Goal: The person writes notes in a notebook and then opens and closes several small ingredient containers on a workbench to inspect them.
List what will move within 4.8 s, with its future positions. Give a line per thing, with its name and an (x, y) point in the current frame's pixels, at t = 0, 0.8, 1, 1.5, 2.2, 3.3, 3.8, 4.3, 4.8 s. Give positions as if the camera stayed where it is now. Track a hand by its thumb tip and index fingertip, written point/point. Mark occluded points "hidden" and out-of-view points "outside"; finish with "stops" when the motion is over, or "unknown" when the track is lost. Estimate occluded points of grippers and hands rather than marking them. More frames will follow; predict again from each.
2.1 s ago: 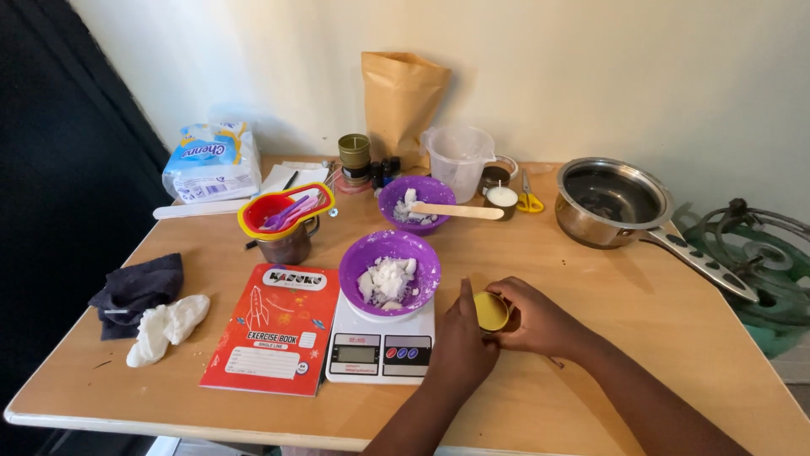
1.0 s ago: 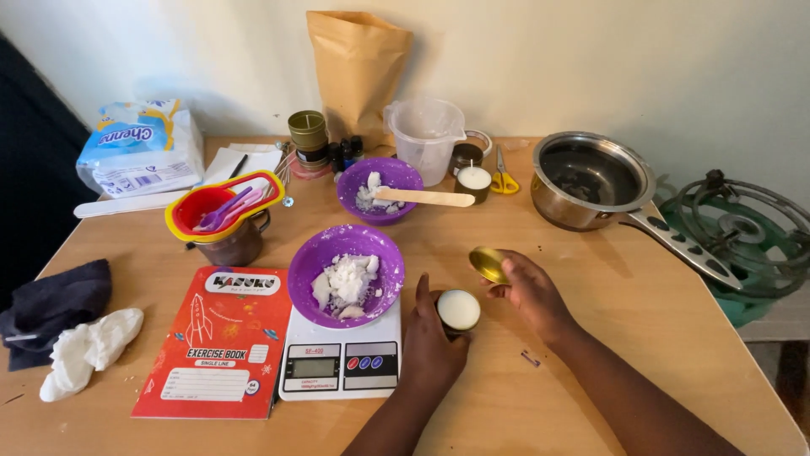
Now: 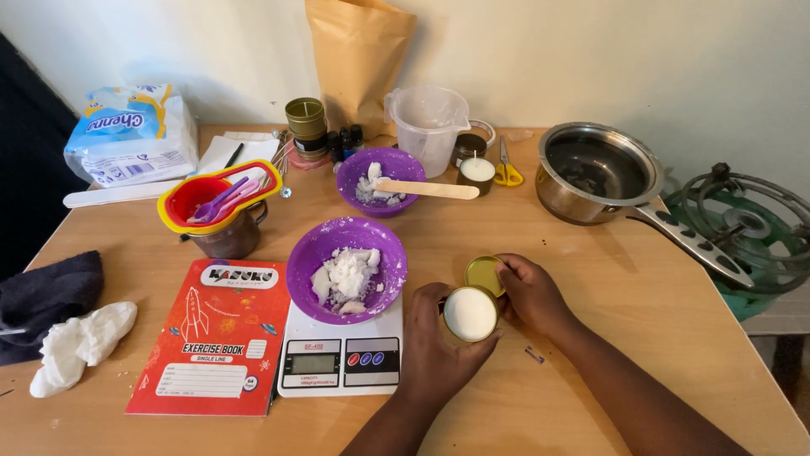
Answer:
yellow-gold tin lid: (486, 275) (477, 267) (477, 267) (477, 267) (477, 267) (477, 267) (480, 272) (498, 264) (497, 275)
left hand: (497, 328)/(453, 291) (475, 334)/(455, 297) (479, 332)/(459, 288) (502, 339)/(457, 291) (499, 339)/(459, 291) (483, 321)/(434, 288) (488, 325)/(450, 283) (483, 324)/(438, 283) (475, 329)/(445, 282)
right hand: (498, 266)/(484, 268) (485, 289)/(470, 273) (479, 326)/(455, 278) (485, 348)/(459, 280) (487, 349)/(466, 282) (504, 268)/(484, 261) (468, 297)/(489, 247) (483, 281)/(498, 241) (499, 300)/(500, 250)

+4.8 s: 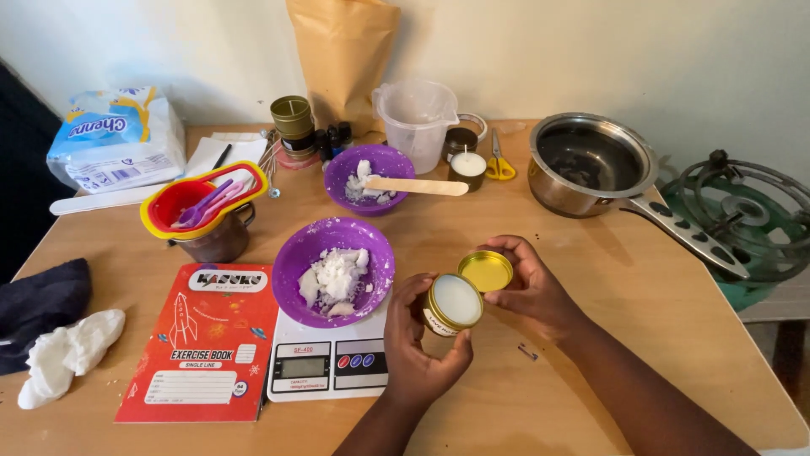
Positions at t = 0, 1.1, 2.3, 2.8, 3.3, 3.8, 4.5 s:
labelled gold tin of white wax: (452, 305) (467, 313) (469, 316) (463, 316) (467, 271) (484, 204) hidden
yellow-gold tin lid: (485, 272) (482, 301) (466, 299) (463, 298) (473, 253) (489, 192) hidden
left hand: (462, 329)/(430, 281) (483, 336)/(447, 290) (486, 336)/(448, 297) (475, 332)/(443, 291) (467, 330)/(424, 281) (448, 325)/(449, 315) (443, 323)/(449, 320)
right hand: (488, 297)/(489, 246) (502, 337)/(457, 273) (475, 332)/(468, 287) (480, 336)/(462, 283) (475, 288)/(482, 242) (478, 215)/(500, 183) (443, 186)/(464, 151)

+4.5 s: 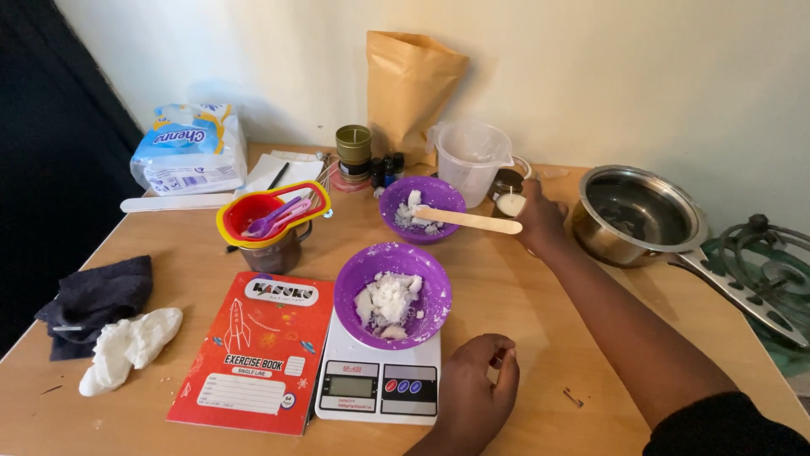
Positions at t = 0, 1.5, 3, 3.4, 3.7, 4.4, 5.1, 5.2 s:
empty gold tin with wick: (353, 141) (353, 141) (353, 141) (353, 141) (356, 139) (365, 108) (538, 353) (533, 354)
gold tin lid: hidden hidden hidden hidden hidden (357, 123) (532, 376) (528, 377)
left hand: (508, 353)/(513, 351) (513, 356)/(519, 354) (469, 342)/(487, 374) (302, 280)/(352, 301) (296, 272)/(341, 293) (328, 279)/(369, 290) (496, 338)/(546, 345) (498, 336)/(543, 342)
right hand: (500, 220)/(521, 189) (499, 240)/(500, 224) (525, 191)/(537, 223) (371, 153)/(384, 134) (350, 161)/(374, 116) (358, 124)/(372, 97) (549, 396)/(548, 325) (546, 399)/(548, 324)

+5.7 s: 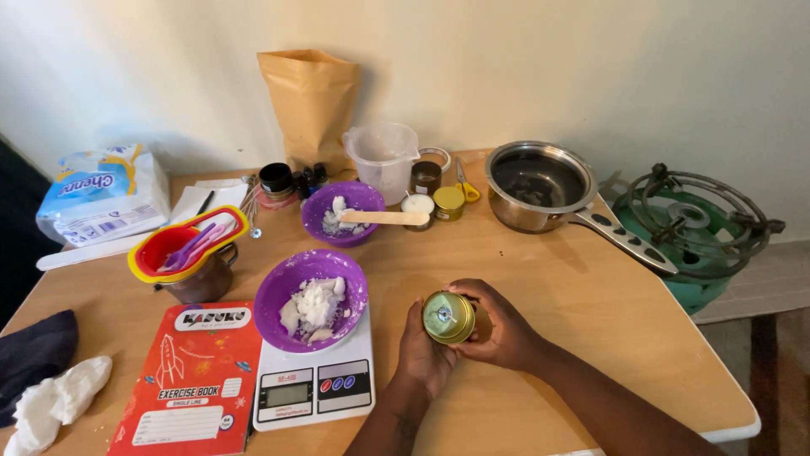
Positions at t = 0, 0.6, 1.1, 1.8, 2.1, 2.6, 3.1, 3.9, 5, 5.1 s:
empty gold tin with wick: (447, 315) (465, 309) (467, 299) (464, 305) (473, 290) (450, 311) (447, 311) (448, 315) hidden hidden
gold tin lid: (457, 332) (429, 314) (408, 308) (413, 312) (428, 314) (439, 336) hidden hidden hidden hidden
left hand: (420, 295)/(457, 297) (407, 296)/(444, 293) (416, 302)/(402, 286) (438, 325)/(392, 295) (445, 333)/(408, 296) (451, 341)/(420, 298) (448, 341)/(417, 296) (458, 338)/(431, 297) (217, 267)/(229, 263) (220, 266)/(232, 264)
right hand: (451, 343)/(451, 289) (461, 341)/(480, 283) (463, 323)/(462, 275) (458, 329)/(461, 275) (464, 315)/(477, 261) (449, 338)/(453, 269) (447, 337)/(445, 282) (477, 299)/(478, 255) (264, 194)/(266, 156) (264, 195)/(267, 166)

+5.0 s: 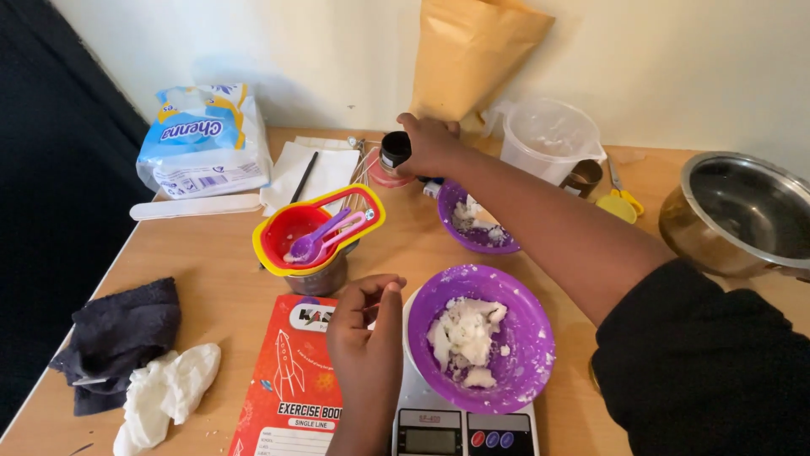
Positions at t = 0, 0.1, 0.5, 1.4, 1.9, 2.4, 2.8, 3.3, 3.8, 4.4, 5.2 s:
small black tin: (396, 149) (396, 148) (394, 134) (645, 421) (704, 369) (688, 368) stops
rose-gold tin lid: hidden hidden (395, 165) outside outside (620, 449) outside (453, 314) (390, 276) (401, 253) (416, 231)
black tin lid: hidden hidden hidden (407, 165) (407, 165) (407, 165) (407, 165) (407, 165) (391, 161) (457, 163) hidden
pale gold tin lid: hidden hidden hidden (406, 176) (406, 176) (406, 176) (406, 176) (406, 176) (388, 170) (447, 178) (655, 378)
left hand: (390, 289)/(401, 284) (394, 289)/(405, 286) (398, 293)/(408, 287) outside/(624, 398) (628, 442)/(639, 428) (606, 443)/(614, 407) outside/(646, 412) (440, 325)/(433, 284) (381, 290)/(370, 255) (391, 245)/(390, 236) (615, 382)/(597, 293)
right hand: (397, 175)/(400, 125) (398, 175)/(402, 138) (390, 160)/(395, 118) outside/(665, 398) (724, 412)/(731, 354) (729, 435)/(770, 361) outside/(692, 454) (473, 203)/(466, 167) (410, 173)/(393, 154) (459, 199)/(442, 137) (684, 408)/(635, 341)

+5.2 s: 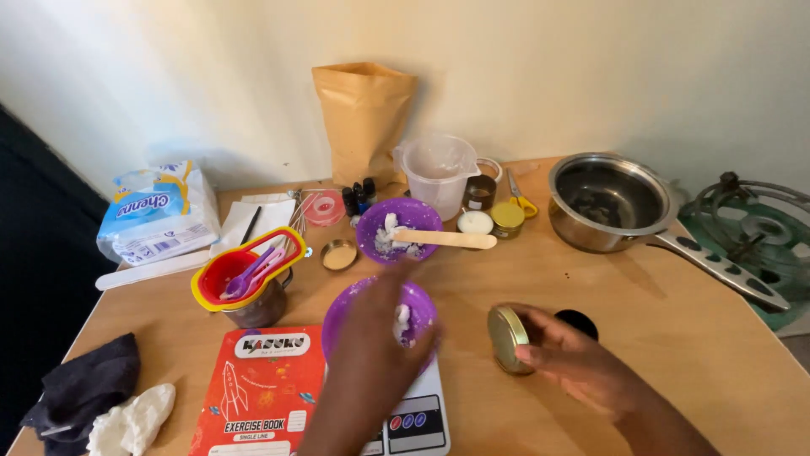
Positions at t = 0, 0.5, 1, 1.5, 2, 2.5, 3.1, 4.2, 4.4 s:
small black tin: (576, 326) (576, 326) (576, 326) (576, 326) (570, 338) (583, 328) (522, 366) (573, 343) (573, 343)
black tin lid: hidden hidden (563, 403) (574, 424) (530, 372) (504, 364) (502, 374) hidden hidden
pale gold tin lid: (509, 338) (538, 379) (517, 414) (515, 415) (497, 402) (497, 402) (497, 402) hidden hidden
left hand: (441, 337)/(421, 274) (549, 420)/(544, 344) (535, 438)/(511, 396) outside/(526, 391) (554, 400)/(494, 338) (528, 392)/(458, 338) (526, 406)/(464, 335) (523, 403)/(524, 401) (516, 407)/(521, 399)
right hand: (520, 354)/(495, 313) (549, 350)/(521, 342) (581, 389)/(544, 371) (585, 404)/(557, 395) (592, 368)/(587, 334) (578, 362)/(593, 314) (521, 404)/(527, 343) (584, 365)/(588, 351) (556, 393)/(556, 394)

